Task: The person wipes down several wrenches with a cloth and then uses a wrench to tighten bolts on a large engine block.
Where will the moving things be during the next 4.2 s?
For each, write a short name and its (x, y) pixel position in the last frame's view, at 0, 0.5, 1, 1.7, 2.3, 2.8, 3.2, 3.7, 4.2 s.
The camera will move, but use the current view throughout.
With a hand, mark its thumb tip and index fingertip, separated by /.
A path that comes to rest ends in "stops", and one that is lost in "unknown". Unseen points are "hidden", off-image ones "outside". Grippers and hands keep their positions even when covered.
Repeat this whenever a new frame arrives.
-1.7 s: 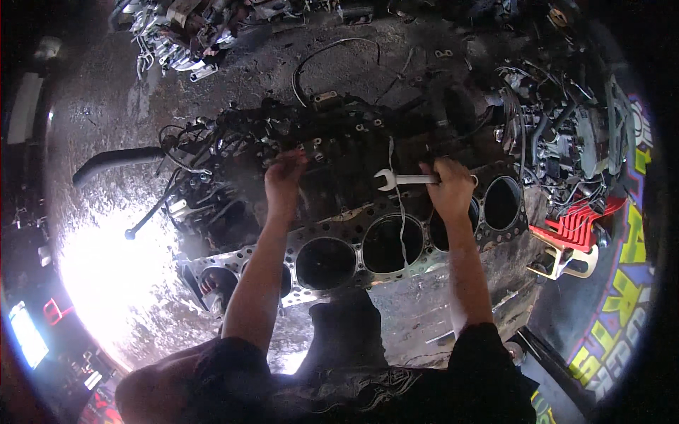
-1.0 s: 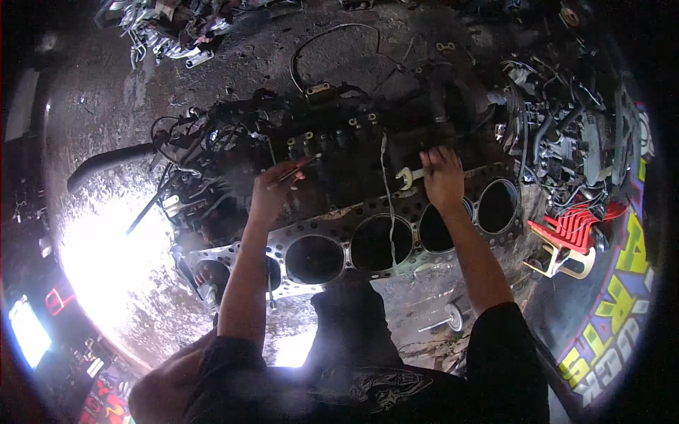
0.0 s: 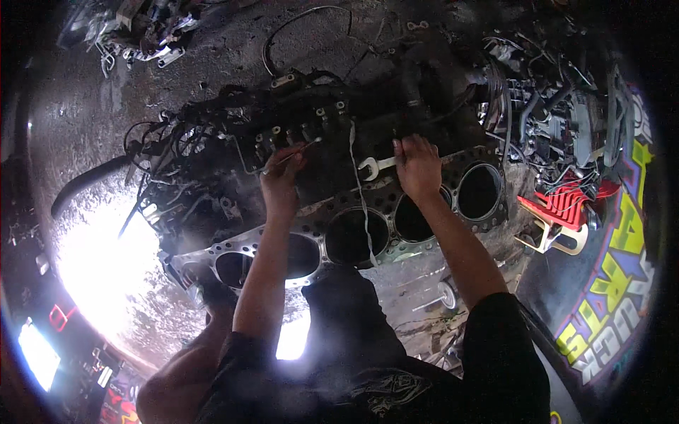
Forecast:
large silver combination wrench: (403, 160) (405, 158) (405, 157) (420, 154) (327, 222) (252, 221) (255, 210) stops
small silver wrench: (292, 156) (298, 159) (298, 167) (311, 166) (307, 163) (305, 164) hidden hidden hidden
left hand: (298, 155)/(298, 149) (301, 163)/(302, 155) (309, 164)/(311, 152) (318, 163)/(322, 151) (318, 158)/(319, 152) (318, 160)/(321, 154) (317, 156)/(320, 152) (320, 156)/(321, 146) (161, 234)/(182, 207)
right hand: (397, 145)/(405, 144) (397, 144)/(405, 147) (399, 143)/(406, 146) (400, 143)/(410, 143) (305, 219)/(314, 210) (240, 214)/(252, 205) (234, 205)/(245, 197) (235, 211)/(248, 199) (250, 214)/(256, 203)

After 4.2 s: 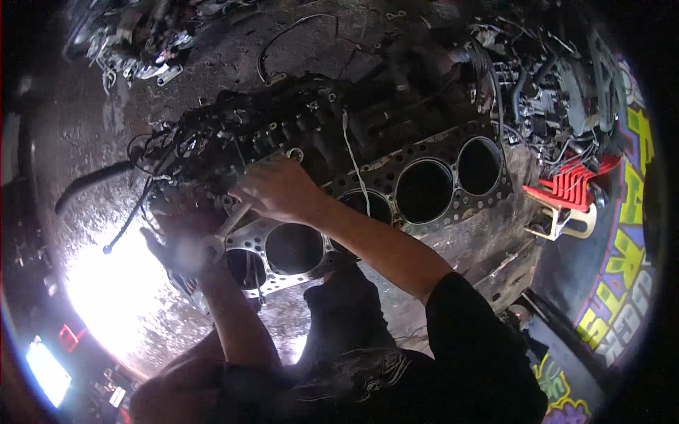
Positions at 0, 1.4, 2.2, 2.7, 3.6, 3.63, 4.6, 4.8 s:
large silver combination wrench: (253, 199) (444, 128) (436, 135) (428, 134) (285, 194) (284, 193) (288, 183) (290, 186)
left hand: (157, 221)/(177, 193) (332, 137)/(333, 121) (334, 135)/(335, 124) (334, 135)/(339, 124) (343, 132)/(345, 123) (343, 132)/(345, 124) (196, 191)/(209, 170) (166, 233)/(192, 200)
right hand: (245, 201)/(251, 190) (465, 110)/(448, 124) (406, 131)/(414, 129) (401, 140)/(405, 128) (238, 227)/(246, 218) (239, 226)/(246, 216) (262, 228)/(262, 208) (263, 228)/(264, 209)

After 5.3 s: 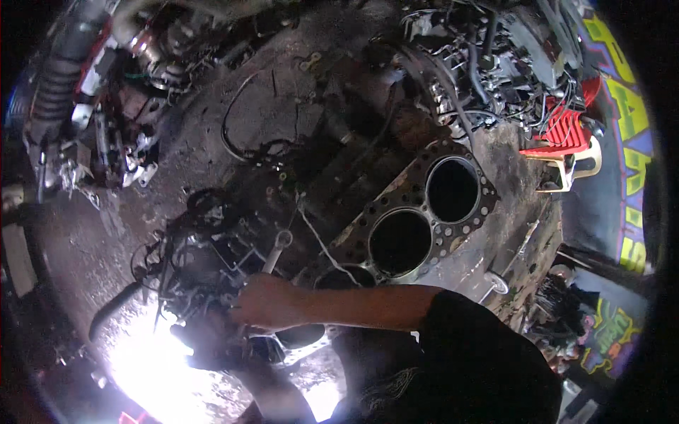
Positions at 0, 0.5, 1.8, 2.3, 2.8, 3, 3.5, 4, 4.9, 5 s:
large silver combination wrench: (263, 278) hidden (386, 169) (391, 167) (390, 163) (393, 162) (391, 165) (391, 176) (395, 179) (389, 178)
small silver wrench: hidden hidden (228, 192) (220, 290) (222, 280) (249, 267) (245, 241) (231, 234) stops
left hand: (191, 347)/(166, 329) (235, 266)/(204, 251) (239, 207)/(234, 200) (218, 287)/(217, 280) (226, 283)/(223, 273) (247, 265)/(244, 255) (249, 244)/(247, 232) (242, 241)/(239, 231) (241, 248)/(236, 244) (247, 239)/(239, 235)
right hand: (249, 326)/(245, 313) (276, 302)/(276, 292) (368, 194)/(365, 178) (376, 187)/(368, 171) (374, 182)/(364, 166) (378, 180)/(368, 165) (370, 188)/(368, 171) (363, 188)/(364, 173) (357, 189)/(358, 172) (366, 187)/(367, 170)

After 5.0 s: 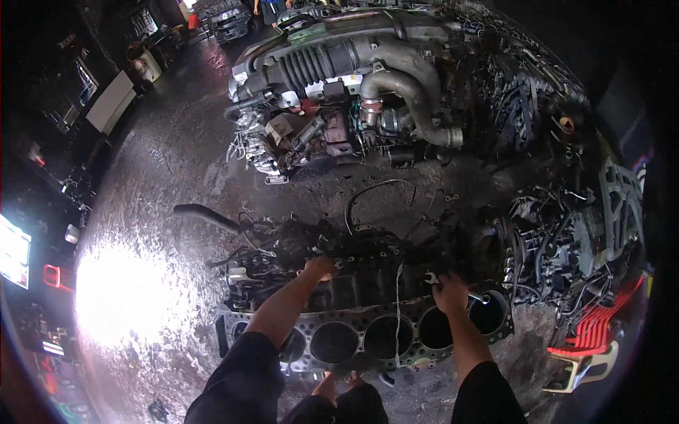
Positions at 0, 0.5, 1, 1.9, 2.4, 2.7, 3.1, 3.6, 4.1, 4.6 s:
large silver combination wrench: (456, 289) (465, 290) (459, 290) (460, 288) (450, 288) (447, 289) (452, 288) (457, 347) (436, 401) outside
small silver wrench: (330, 266) hidden hidden hidden hidden hidden hidden hidden hidden (346, 412)
bunch of metal wrenches: hidden hidden hidden hidden hidden hidden (287, 350) (292, 341) (275, 352) (347, 418)
left hand: (341, 274)/(334, 268) (338, 279)/(336, 273) (343, 268)/(341, 269) (338, 269)/(330, 270) (318, 268)/(312, 267) (318, 269)/(312, 269) (281, 347)/(273, 336) (295, 344)/(291, 338) (267, 361)/(265, 353) outside/(348, 419)
right hand: (441, 287)/(446, 279) (440, 285)/(444, 277) (442, 281)/(445, 275) (441, 284)/(445, 277) (433, 283)/(437, 278) (430, 283)/(435, 280) (437, 281)/(441, 278) (449, 342)/(453, 339) (428, 391)/(423, 395) (429, 421)/(424, 415)

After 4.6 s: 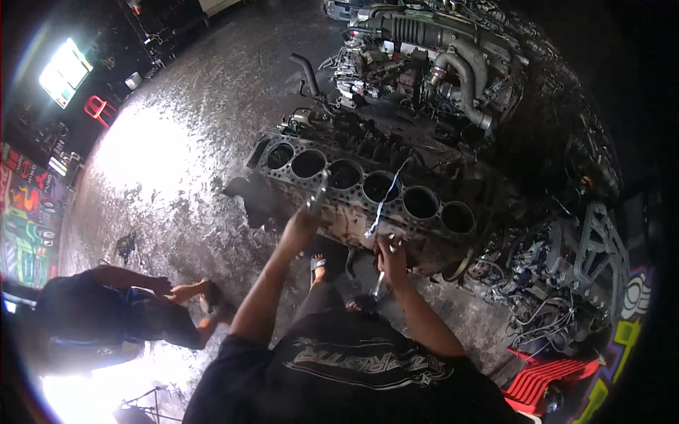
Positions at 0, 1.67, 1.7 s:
large silver combination wrench: (385, 269) (268, 223) (274, 224)
small silver wrench: (317, 199) (273, 217) (279, 219)
bunch of metal wrenches: (316, 201) (270, 221) (276, 223)
left hand: (314, 223)/(314, 212) (249, 195)/(251, 191) (260, 189)/(263, 185)
right hand: (375, 239)/(373, 239) (269, 206)/(268, 215) (273, 208)/(272, 217)

